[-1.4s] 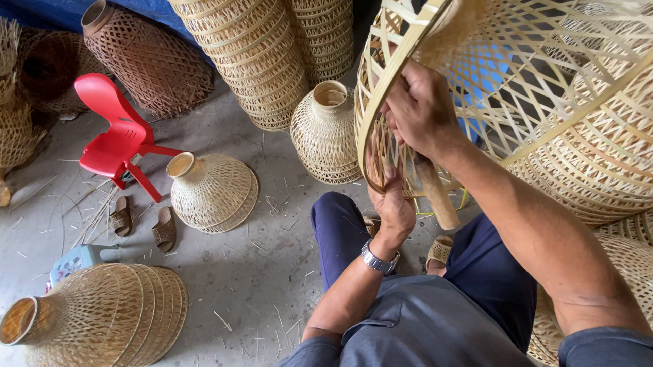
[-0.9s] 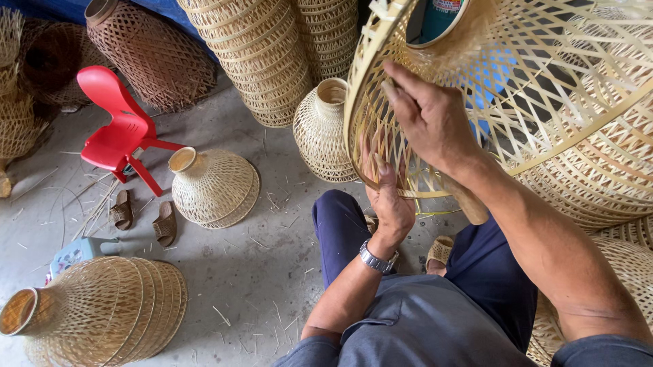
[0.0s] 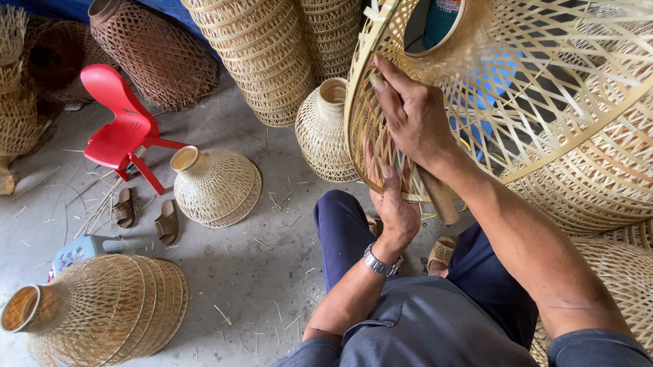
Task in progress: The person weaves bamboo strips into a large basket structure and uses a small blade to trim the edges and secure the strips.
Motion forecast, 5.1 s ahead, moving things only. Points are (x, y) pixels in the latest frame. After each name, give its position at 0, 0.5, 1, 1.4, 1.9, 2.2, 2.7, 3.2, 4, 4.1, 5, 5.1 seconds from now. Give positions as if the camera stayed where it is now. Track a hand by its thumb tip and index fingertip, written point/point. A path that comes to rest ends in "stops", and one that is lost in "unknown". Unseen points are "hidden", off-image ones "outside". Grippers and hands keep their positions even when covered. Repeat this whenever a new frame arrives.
open-weave bamboo lampshade basket: (490, 82) (451, 80) (444, 82) (440, 86) (469, 81) (444, 87) (475, 104) (472, 91) (436, 129) (435, 124) (462, 102) (464, 100)
small knife with wooden handle: (418, 163) (511, 171) (615, 237) (470, 138) (433, 106) (627, 133) hidden hidden (550, 197) (540, 199) (606, 148) (618, 150)
left hand: (386, 168)/(368, 140) (355, 161)/(350, 133) (343, 161)/(343, 134) (361, 167)/(351, 138) (362, 172)/(350, 143) (348, 168)/(338, 141) (332, 149)/(335, 124) (381, 112)/(396, 92) (409, 105)/(418, 92) (399, 130)/(407, 97) (325, 134)/(336, 127) (326, 126)/(337, 121)
right hand: (379, 84)/(376, 59) (516, 81)/(508, 45) outside (458, 37)/(453, 7) (422, 3)/outside (595, 42)/(589, 26) (587, 70)/(591, 70) (586, 37)/(591, 48) (526, 141)/(546, 134) (534, 138)/(533, 138) (549, 138)/(559, 133) (561, 140)/(574, 138)

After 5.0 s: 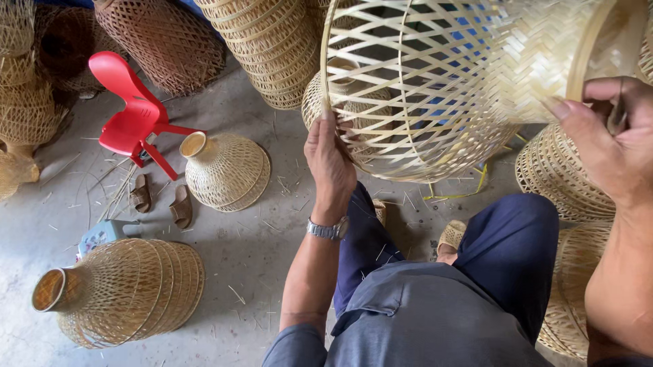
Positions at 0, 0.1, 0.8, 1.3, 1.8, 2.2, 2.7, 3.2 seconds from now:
open-weave bamboo lampshade basket: (464, 76) (467, 74) (464, 25) (431, 21) (422, 19) (431, 17) (423, 16) (409, 22)
small knife with wooden handle: (622, 117) (636, 119) (611, 170) (576, 129) (563, 126) (557, 128) (537, 112) (536, 119)
left hand: (324, 117)/(336, 110) (324, 110)/(336, 104) (283, 67)/(277, 39) (257, 57)/(262, 31) (252, 55)/(256, 27) (262, 59)/(255, 23) (273, 65)/(260, 33) (266, 76)/(254, 45)
right hand: (559, 109)/(571, 104) (573, 111)/(587, 108) (593, 150)/outside (460, 90)/outside (427, 94)/outside (427, 88)/(431, 13) (444, 71)/outside (455, 66)/(463, 25)

